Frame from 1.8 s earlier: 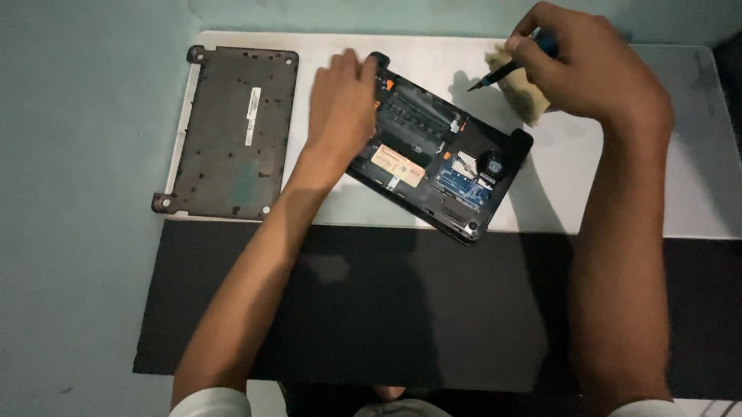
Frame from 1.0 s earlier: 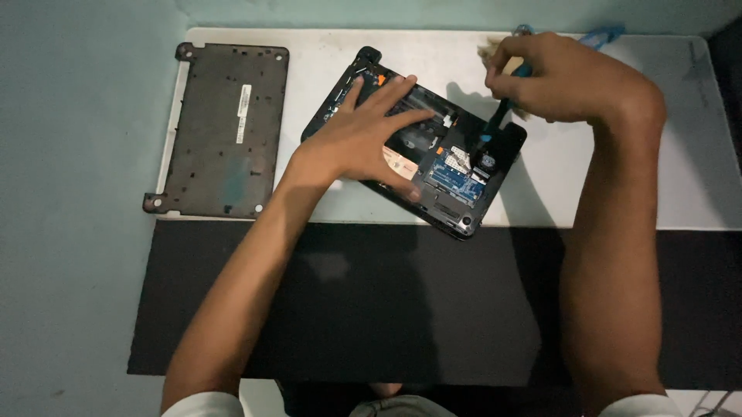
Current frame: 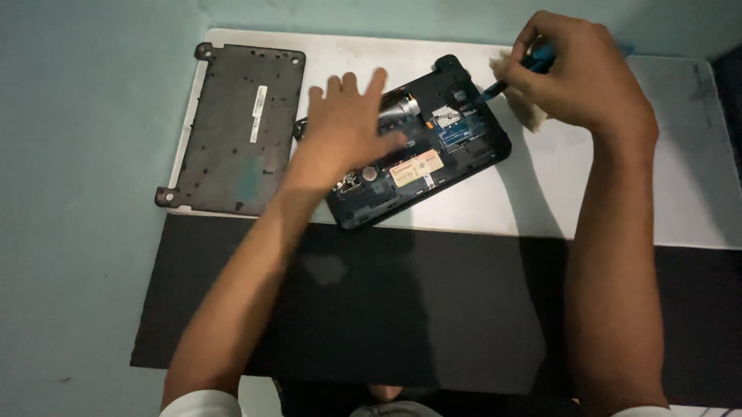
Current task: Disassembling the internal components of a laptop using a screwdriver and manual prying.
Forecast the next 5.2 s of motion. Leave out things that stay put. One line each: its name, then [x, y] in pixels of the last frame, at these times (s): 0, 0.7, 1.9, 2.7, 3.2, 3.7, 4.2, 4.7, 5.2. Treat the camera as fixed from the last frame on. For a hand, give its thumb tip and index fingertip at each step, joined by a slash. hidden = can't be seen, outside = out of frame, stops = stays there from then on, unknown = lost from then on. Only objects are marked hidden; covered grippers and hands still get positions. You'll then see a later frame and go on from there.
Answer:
black laptop with exposed internals: [403, 141] [402, 142] [391, 166] [403, 191] stops
blue and black screwdriver: [518, 72] [501, 60] [493, 90] stops
flat metal pry tool: hidden hidden [536, 62] [572, 152] [495, 174] [501, 141] [507, 107] [491, 118] [493, 113]
left hand: [406, 143]/[384, 80] [424, 202]/[431, 108] [419, 190]/[400, 121] [419, 140]/[383, 115] [403, 149]/[367, 89] [440, 141]/[416, 80] [449, 155]/[431, 95] [452, 154]/[431, 96] [451, 161]/[432, 96]
right hand: [497, 65]/[518, 64] [498, 57]/[489, 49] [546, 76]/[542, 70] [560, 163]/[569, 148] [488, 185]/[505, 175] [493, 99]/[490, 84] [506, 108]/[509, 97] [495, 118]/[491, 112] [497, 111]/[496, 107]

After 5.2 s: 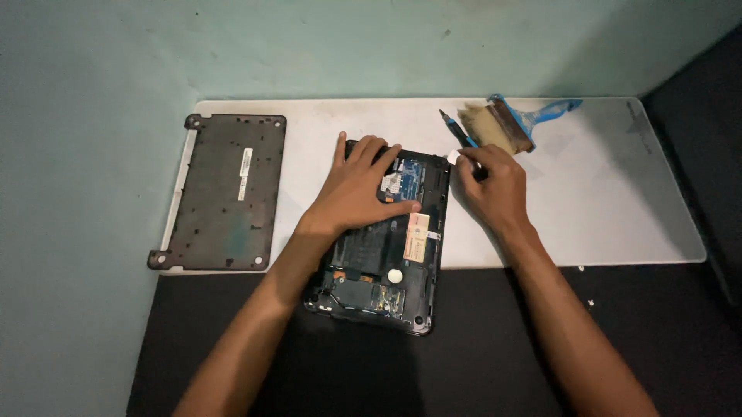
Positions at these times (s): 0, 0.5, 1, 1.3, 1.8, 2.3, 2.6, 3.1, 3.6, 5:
black laptop with exposed internals: [380, 236] [381, 236] [378, 228] [376, 222] [377, 221] [377, 221] [378, 220] [382, 188] stops
left hand: [423, 206]/[401, 148] [425, 208]/[402, 149] [419, 189]/[387, 139] [413, 188]/[396, 149] [413, 260]/[412, 177] [397, 261]/[406, 202] [391, 326]/[434, 208] [441, 223]/[414, 159] [414, 267]/[419, 224] [413, 282]/[417, 234]

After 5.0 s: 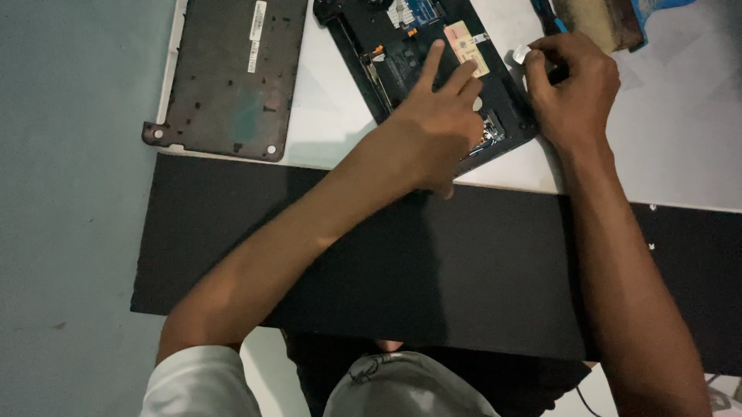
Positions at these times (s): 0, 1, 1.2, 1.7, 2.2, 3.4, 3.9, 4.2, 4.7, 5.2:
black laptop with exposed internals: [425, 79] [428, 99] [425, 110] [429, 102] [427, 101] [427, 100] [428, 102] [432, 103] [438, 102] [441, 105]
flat metal pry tool: [524, 56] [520, 52] [515, 57] [528, 50] [527, 50] [529, 49] [549, 38] [535, 45] stops
left hand: [447, 197]/[461, 141] [484, 114]/[443, 41] [477, 118]/[423, 69] [462, 112]/[447, 22] [472, 134]/[464, 28] [444, 173]/[476, 58] [402, 97]/[403, 20] [349, 57]/[351, 14] [337, 59]/[348, 38] [335, 68]/[342, 32]
right hand: [536, 54]/[532, 48] [531, 47]/[526, 43] [523, 51]/[520, 48] [539, 44]/[532, 45] [540, 45]/[531, 47] [540, 44]/[531, 44] [560, 39]/[546, 40] [546, 44]/[538, 43] [550, 44]/[540, 39] [553, 45]/[543, 42]

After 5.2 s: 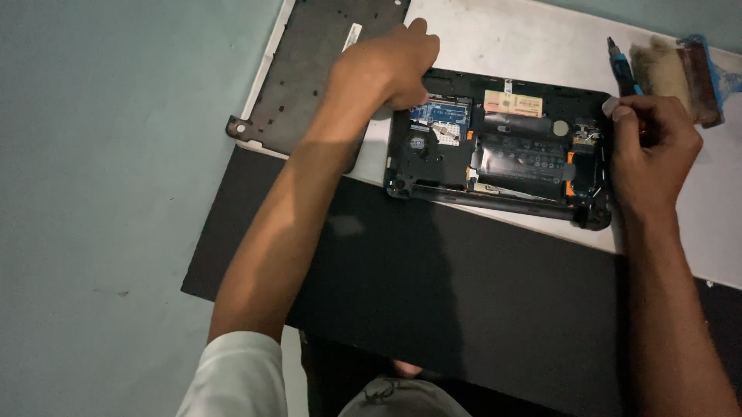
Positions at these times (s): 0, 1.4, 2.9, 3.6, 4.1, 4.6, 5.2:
black laptop with exposed internals: [502, 147] [505, 155] [477, 168] stops
blue and black screwdriver: [624, 72] [624, 72] [624, 72] [624, 72] [623, 76] [618, 148] [613, 148]
flat metal pry tool: [612, 108] [612, 107] [643, 117] [624, 128] stops
left hand: [408, 96]/[420, 64] [423, 117]/[415, 87] [527, 144]/[532, 63] [521, 151]/[528, 65] [523, 148]/[528, 58] [544, 179]/[552, 94] [542, 179]/[551, 95]
right hand: [626, 110]/[616, 106] [624, 109]/[613, 103] [601, 111]/[595, 125] [587, 121]/[593, 102] [604, 94]/[636, 53] [615, 148]/[595, 153] [609, 153]/[595, 151]

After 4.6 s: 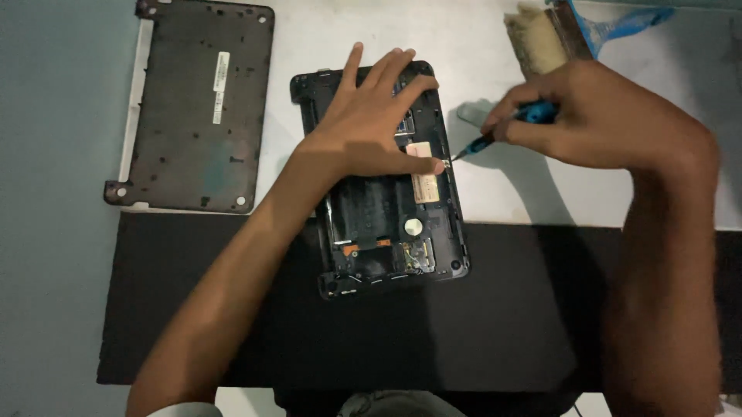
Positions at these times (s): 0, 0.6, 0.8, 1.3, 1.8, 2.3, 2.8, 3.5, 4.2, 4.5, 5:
blue and black screwdriver: [508, 127] [503, 128] [498, 132] [491, 135] [483, 137] [476, 139] [472, 141] [479, 134] [478, 133] [483, 134] [500, 125]
left hand: [443, 176]/[439, 84] [443, 175]/[437, 85] [428, 143]/[435, 82] [337, 31]/[386, 28] outside [413, 107]/[424, 76] [436, 166]/[452, 163] [444, 167]/[449, 164] [441, 158]/[452, 159] [444, 166]/[451, 160] [450, 167]/[454, 156]
right hand: [500, 131]/[488, 137] [496, 136]/[486, 135] [496, 141]/[487, 140] [442, 156]/[489, 148] [424, 153]/[476, 133] [449, 116]/[488, 113] [458, 154]/[456, 124] [476, 151]/[458, 119] [477, 157]/[461, 111] [474, 136]/[479, 110] [485, 128]/[492, 109]

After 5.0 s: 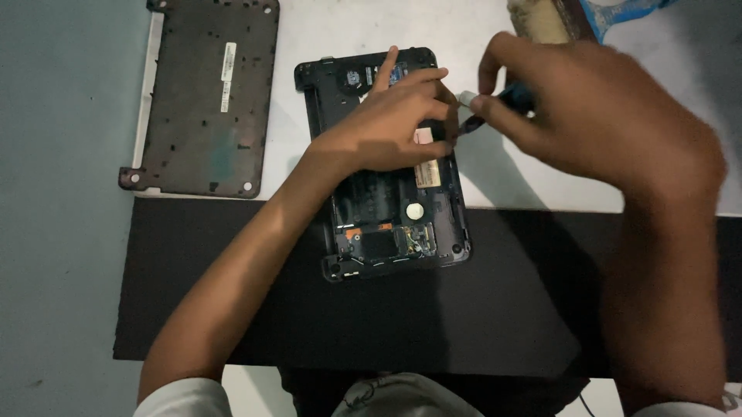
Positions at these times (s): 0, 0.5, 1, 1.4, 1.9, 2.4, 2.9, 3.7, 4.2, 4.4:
black laptop with exposed internals: [385, 163] [385, 164] [385, 163] [384, 161] [385, 164] [385, 163] [384, 164] [384, 164] [379, 137] [369, 114]
blue and black screwdriver: [499, 107] [494, 114] [485, 115] [476, 112] [478, 112] [480, 118] [558, 76] [476, 65] stops
left hand: [451, 151]/[455, 141] [439, 134]/[435, 133] [444, 145]/[442, 146] [449, 151]/[437, 150] [445, 156]/[444, 143] [439, 154]/[436, 149] [407, 105]/[420, 89] [461, 181]/[469, 98] [448, 158]/[444, 68] [439, 128]/[429, 41]
right hand: [483, 109]/[491, 90] [480, 114]/[486, 107] [470, 118]/[474, 105] [451, 112]/[464, 82] [443, 118]/[477, 90] [482, 135]/[469, 99] [554, 84]/[557, 52] [487, 81]/[491, 50] [488, 108]/[505, 112] [489, 118]/[497, 113]

